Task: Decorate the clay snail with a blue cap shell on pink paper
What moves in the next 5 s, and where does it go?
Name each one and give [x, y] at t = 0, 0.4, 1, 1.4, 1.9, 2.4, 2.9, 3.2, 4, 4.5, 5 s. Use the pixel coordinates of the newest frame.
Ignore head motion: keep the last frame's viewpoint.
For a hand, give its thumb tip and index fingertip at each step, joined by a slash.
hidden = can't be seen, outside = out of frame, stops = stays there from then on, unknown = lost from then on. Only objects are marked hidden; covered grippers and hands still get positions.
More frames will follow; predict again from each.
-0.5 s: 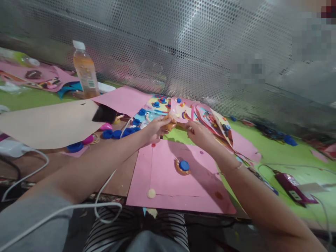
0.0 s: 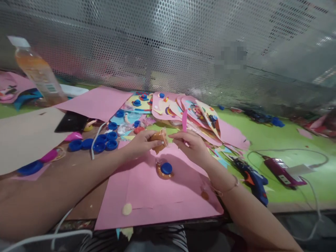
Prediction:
small amber glue bottle: [159, 140] [161, 141] [164, 145] [162, 142] [144, 130] [145, 129] [146, 129] [145, 131] [146, 131] [144, 130] [142, 129]
pink plastic sculpting tool: [184, 122] [181, 125] [174, 127] [179, 125] [176, 129] [131, 135] [134, 140] [135, 140] [137, 138] [135, 138] [141, 141]
left hand: [163, 144]/[163, 144] [166, 145]/[163, 149] [165, 149]/[159, 153] [164, 146]/[158, 150] [150, 127]/[150, 127] [142, 120]/[146, 120] [146, 124]/[148, 126] [147, 125]/[148, 125] [146, 122]/[147, 121] unknown
right hand: [175, 139]/[168, 139] [169, 145]/[168, 141] [171, 142]/[176, 152] [176, 144]/[179, 148] [170, 145]/[170, 148] [134, 152]/[136, 153] [133, 152]/[136, 152] [136, 152]/[137, 151] [134, 151]/[137, 154] [135, 153]/[139, 155] [141, 154]/[134, 153]

